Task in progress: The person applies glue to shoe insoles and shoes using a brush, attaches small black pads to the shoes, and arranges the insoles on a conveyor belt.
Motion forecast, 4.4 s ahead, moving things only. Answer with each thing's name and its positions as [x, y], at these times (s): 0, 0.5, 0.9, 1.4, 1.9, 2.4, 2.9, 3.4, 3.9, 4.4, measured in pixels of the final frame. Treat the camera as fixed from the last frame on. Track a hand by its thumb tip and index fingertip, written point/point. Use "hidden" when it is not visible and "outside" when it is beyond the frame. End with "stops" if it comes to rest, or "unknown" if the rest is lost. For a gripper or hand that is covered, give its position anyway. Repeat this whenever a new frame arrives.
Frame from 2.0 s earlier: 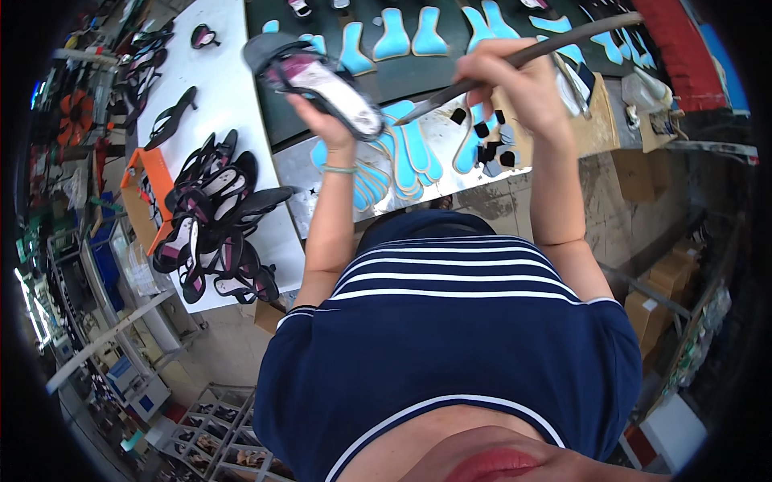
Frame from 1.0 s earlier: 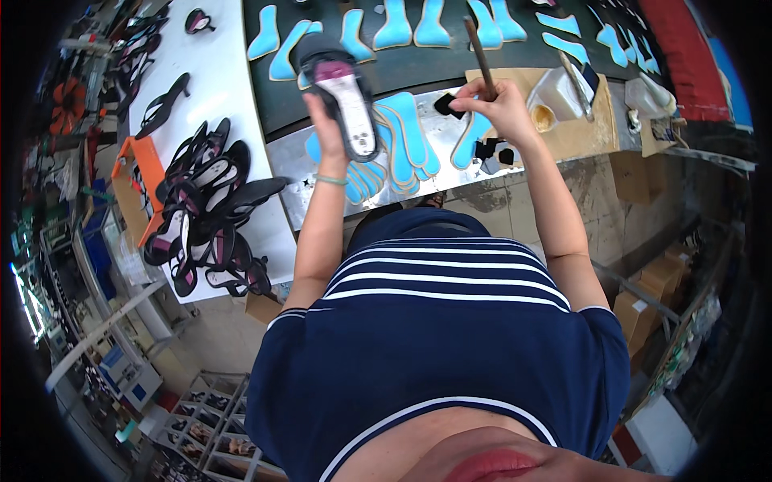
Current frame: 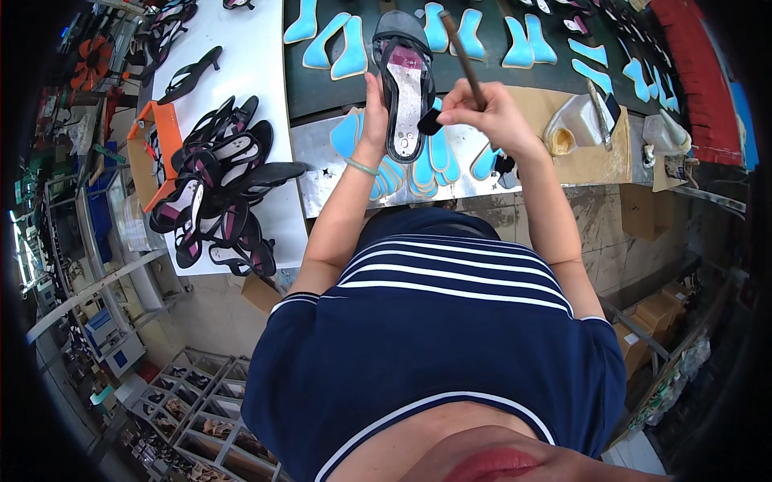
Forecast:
black sandal with purple and white footbed: [404, 87] [391, 79] [408, 78] [416, 79] [417, 78] [308, 36] outside outside outside outside
long-handled glue brush: [470, 75] [482, 65] [480, 65] [438, 81] [428, 84] [530, 85] [424, 21] [403, 17] outside outside
small black heel pad: [431, 122] [448, 103] [450, 98] [421, 128] [416, 125] [322, 62] outside outside outside outside
light blue insole: [303, 20] [303, 20] [303, 20] [303, 20] [303, 20] [303, 20] [303, 20] [303, 20] [303, 20] outside
left hand: [365, 72]/[410, 69] [349, 64]/[418, 65] [369, 59]/[423, 60] [383, 56]/[427, 60] [385, 60]/[428, 73] [279, 35]/[320, 27] outside outside outside [299, 22]/[297, 20]
right hand: [440, 122]/[446, 115] [458, 101]/[463, 98] [461, 99]/[464, 96] [435, 123]/[439, 116] [432, 117]/[445, 105] [496, 99]/[500, 104] [409, 27]/[406, 41] [385, 23]/[385, 37] outside outside

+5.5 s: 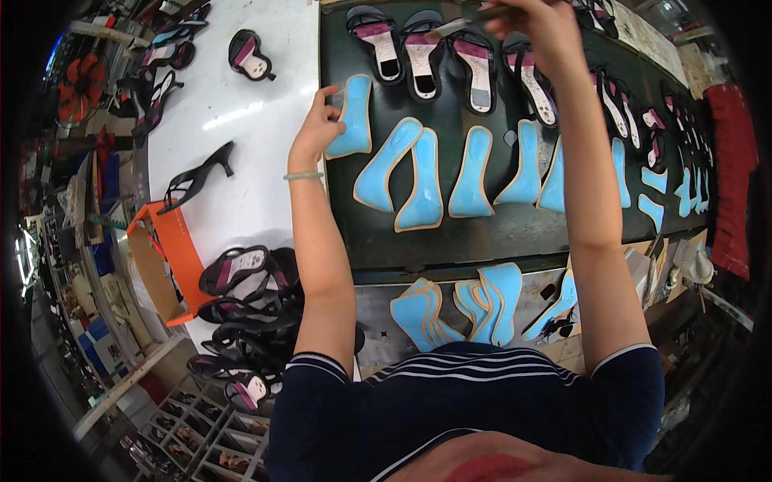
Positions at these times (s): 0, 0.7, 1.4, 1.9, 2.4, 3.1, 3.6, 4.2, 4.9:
black sandal with purple and white footbed: [378, 43] [378, 43] [378, 43] [378, 43] [378, 43] [378, 43] [378, 43] [373, 45] [370, 63]
long-handled glue brush: [497, 13] [544, 274] [445, 223] [449, 212] [395, 200] [426, 174] [390, 197] [581, 203] [631, 268]
small black heel pad: [388, 67] [388, 67] [388, 67] [388, 67] [388, 67] [388, 67] [388, 67] [385, 66] [370, 92]
light blue insole: [353, 118] [347, 130] [297, 178] [325, 176] [322, 163] [360, 165] [358, 187] stops
light blue insole: [382, 166] [382, 166] [382, 166] [382, 166] [381, 182] [404, 196] [405, 185] [406, 192] [406, 192]
light blue insole: [423, 183] [423, 183] [428, 200] [451, 219] [457, 261] stops
left hand: [344, 129]/[337, 92] [337, 132]/[316, 78] [289, 180]/[247, 133] [319, 189]/[284, 129] [314, 172]/[293, 109] [346, 177]/[353, 160] [347, 181]/[343, 162] [355, 50]/[359, 57] [284, 94]/[276, 96]
right hand: outside/[498, 3] [541, 234]/[535, 256] [443, 222]/[415, 198] [450, 213]/[422, 195] [412, 214]/[383, 204] [429, 194]/[417, 192] [402, 214]/[374, 190] [553, 209]/[535, 204] [639, 238]/[616, 228]

